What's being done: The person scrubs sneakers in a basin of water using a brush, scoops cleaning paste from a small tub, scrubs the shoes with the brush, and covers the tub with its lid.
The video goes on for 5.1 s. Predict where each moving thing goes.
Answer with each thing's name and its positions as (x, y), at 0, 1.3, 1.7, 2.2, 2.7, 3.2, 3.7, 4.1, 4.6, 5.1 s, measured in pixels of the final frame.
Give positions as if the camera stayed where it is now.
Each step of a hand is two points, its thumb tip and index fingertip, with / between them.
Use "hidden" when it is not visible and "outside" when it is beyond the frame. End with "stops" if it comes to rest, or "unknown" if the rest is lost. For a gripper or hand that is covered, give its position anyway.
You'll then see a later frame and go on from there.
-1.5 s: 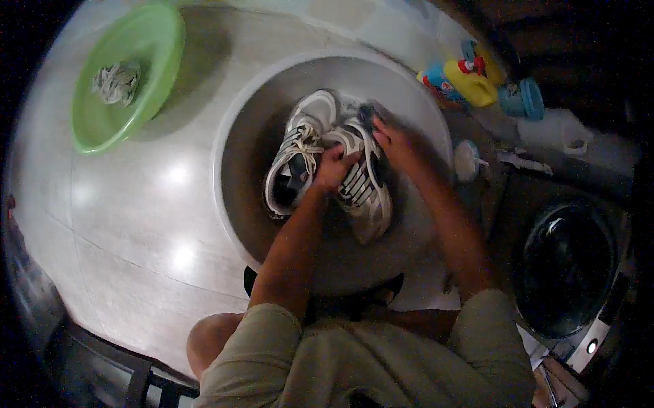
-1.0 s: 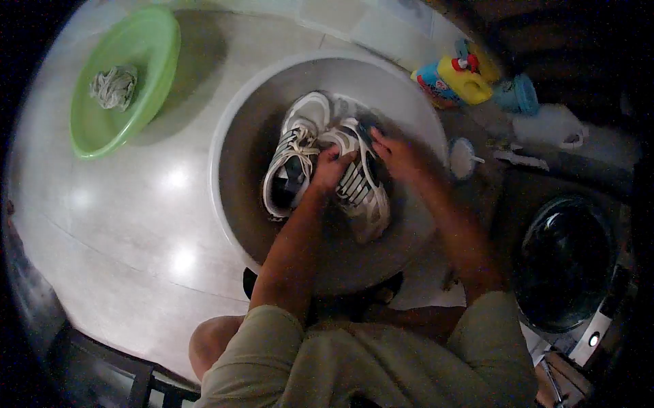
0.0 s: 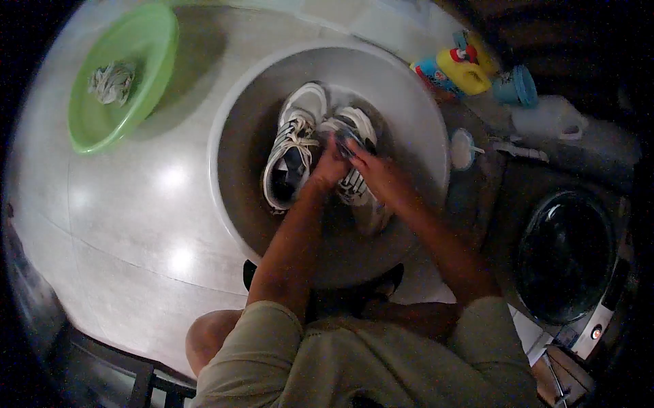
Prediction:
white striped sneaker: (358, 173) (361, 155) (367, 142) (363, 141) (361, 146) (369, 148) (371, 147) (370, 147) stops
dark scrub brush: (348, 145) (381, 185) (383, 165) (363, 132) (352, 117) (412, 170) (403, 158) (369, 113) (344, 101) (403, 164)
left hand: (358, 158)/(349, 134) (350, 129)/(355, 137) (346, 124)/(359, 128) (345, 123)/(357, 128) (367, 157)/(357, 153) (366, 148)/(359, 143) (365, 139)/(364, 144) (342, 151)/(357, 140) (350, 153)/(348, 145) (362, 142)/(359, 147)
right hand: (355, 166)/(353, 149) (378, 195)/(389, 167) (386, 183)/(387, 157) (368, 155)/(368, 131) (360, 141)/(357, 118) (414, 184)/(416, 160) (408, 171)/(405, 150) (375, 135)/(374, 109) (362, 131)/(358, 97) (403, 172)/(402, 154)

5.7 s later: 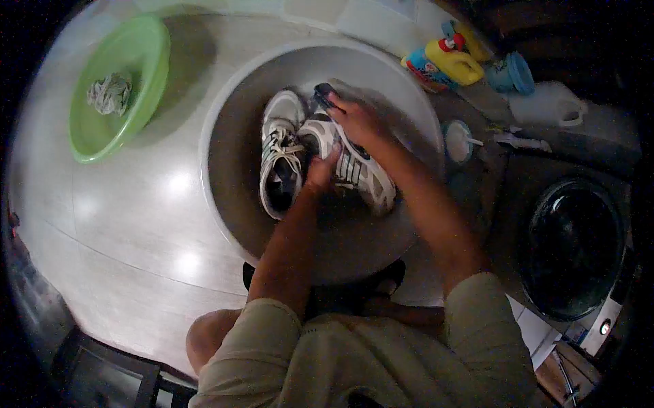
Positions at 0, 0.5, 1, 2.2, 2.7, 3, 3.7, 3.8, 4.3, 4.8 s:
white striped sneaker: (350, 161) (350, 155) (356, 133) (359, 146) (357, 146) (353, 145) (375, 148) (366, 143) (333, 149) (336, 149)
dark scrub brush: (327, 99) (349, 106) (408, 152) (398, 138) (398, 144) (369, 131) (444, 125) (429, 110) (364, 95) (334, 98)
left hand: (347, 157)/(327, 151) (339, 148)/(330, 151) (333, 125)/(345, 126) (335, 135)/(346, 137) (337, 135)/(348, 139) (339, 134)/(344, 140) (338, 153)/(360, 149) (333, 154)/(361, 150) (337, 171)/(339, 165) (325, 164)/(338, 154)
right hand: (333, 117)/(333, 101) (352, 115)/(351, 101) (411, 171)/(408, 148) (404, 157)/(401, 139) (405, 162)/(401, 142) (376, 148)/(374, 128) (421, 147)/(423, 129) (410, 130)/(415, 117) (348, 108)/(363, 114) (339, 118)/(338, 99)

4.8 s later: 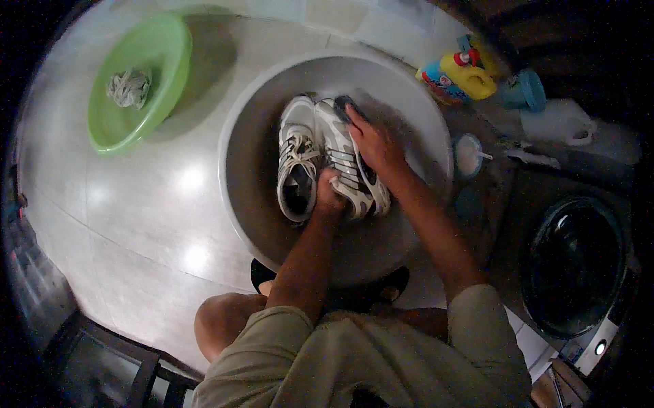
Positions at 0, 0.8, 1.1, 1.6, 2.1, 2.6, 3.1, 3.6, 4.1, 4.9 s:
white striped sneaker: (348, 158) (351, 152) (349, 158) (354, 158) (353, 154) (353, 148) (353, 144) (357, 150) (360, 150) (352, 142)
dark scrub brush: (348, 111) (357, 127) (327, 94) (336, 91) (361, 116) (361, 160) (354, 170) (351, 130) (348, 110) (380, 155)
left hand: (337, 172)/(350, 163) (370, 177)/(363, 173) (342, 164)/(349, 169) (341, 163)/(350, 166) (340, 156)/(353, 155) (338, 154)/(354, 152) (337, 152)/(352, 161) (340, 155)/(360, 154) (329, 150)/(353, 146) (336, 146)/(352, 140)
right hand: (353, 130)/(353, 111) (357, 149)/(358, 127) (332, 113)/(331, 96) (340, 114)/(339, 96) (363, 136)/(361, 117) (368, 172)/(361, 151) (360, 185)/(353, 167) (354, 150)/(354, 131) (351, 133)/(352, 117) (384, 171)/(386, 151)

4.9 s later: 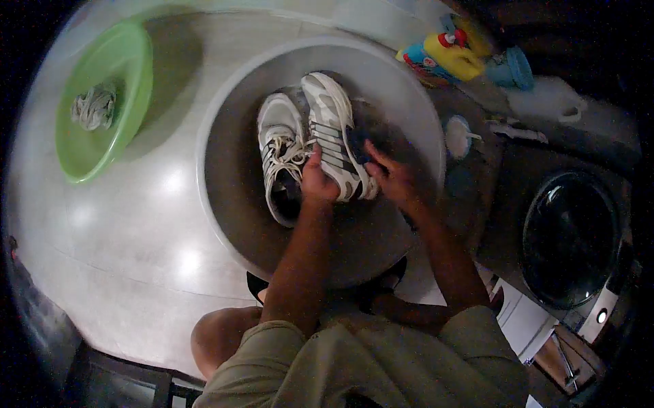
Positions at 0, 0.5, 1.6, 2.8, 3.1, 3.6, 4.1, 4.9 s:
dark scrub brush: (364, 148) (340, 115) (373, 142) (387, 142) (402, 163) (390, 160) (362, 140) (352, 149)
left hand: (318, 145)/(334, 136) (321, 151)/(333, 142) (369, 160)/(365, 157) (363, 152)/(370, 153) (354, 145)/(362, 146) (355, 147)/(369, 153) (327, 136)/(361, 140) (324, 136)/(360, 133)
right hand: (370, 164)/(369, 144) (345, 135)/(342, 114) (376, 156)/(377, 137) (393, 166)/(392, 140) (405, 176)/(406, 153) (392, 179)/(393, 155) (368, 163)/(369, 139) (357, 171)/(355, 146)

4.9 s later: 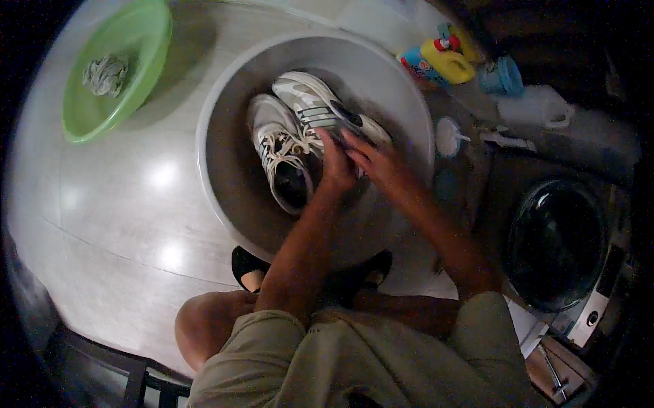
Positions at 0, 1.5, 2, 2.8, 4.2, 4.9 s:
white striped sneaker: (326, 118) (329, 125) (353, 137) (318, 132) (318, 149) (320, 174)
dark scrub brush: (344, 137) (403, 140) (408, 98) (339, 92) (327, 107) (351, 123)
left hand: (315, 128)/(349, 119) (360, 142)/(362, 143) (375, 132)/(383, 134) (322, 116)/(328, 114) (332, 129)/(341, 128) (359, 151)/(364, 157)
right hand: (353, 157)/(347, 133) (402, 154)/(403, 133) (410, 114)/(416, 99) (343, 102)/(346, 89) (333, 114)/(326, 108) (361, 124)/(355, 120)

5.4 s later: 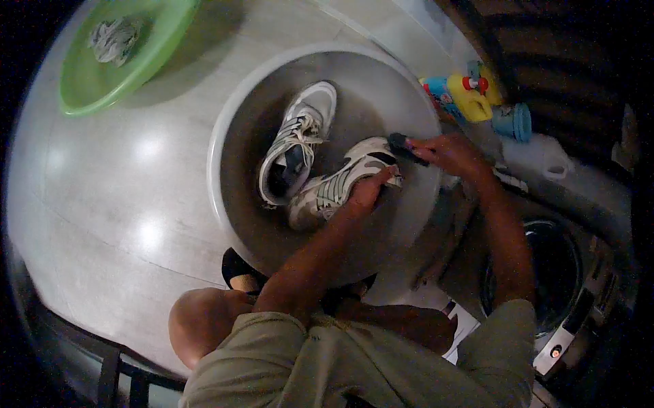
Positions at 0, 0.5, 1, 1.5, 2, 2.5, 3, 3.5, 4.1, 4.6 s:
white striped sneaker: (344, 182) (339, 184) (346, 174) (343, 165) (333, 172) (330, 168) (329, 169) (324, 171) (339, 177) (344, 189)
dark scrub brush: (406, 146) (384, 140) (380, 120) (382, 124) (376, 152) (376, 150) (359, 128) (352, 123) (362, 176) (370, 156)
left hand: (393, 169)/(394, 177) (387, 175)/(389, 183) (362, 154)/(367, 151) (347, 142)/(356, 142) (372, 169)/(357, 158) (351, 162)/(348, 151) (348, 159)/(341, 154) (343, 163)/(340, 159) (353, 154)/(354, 152) (353, 159)/(351, 150)
right hand: (414, 153)/(405, 143) (397, 153)/(391, 143) (392, 130)/(386, 120) (386, 142)/(385, 126) (369, 169)/(386, 153) (371, 152)/(386, 138) (364, 135)/(365, 125) (357, 133)/(353, 122) (365, 176)/(369, 166) (371, 174)/(374, 152)

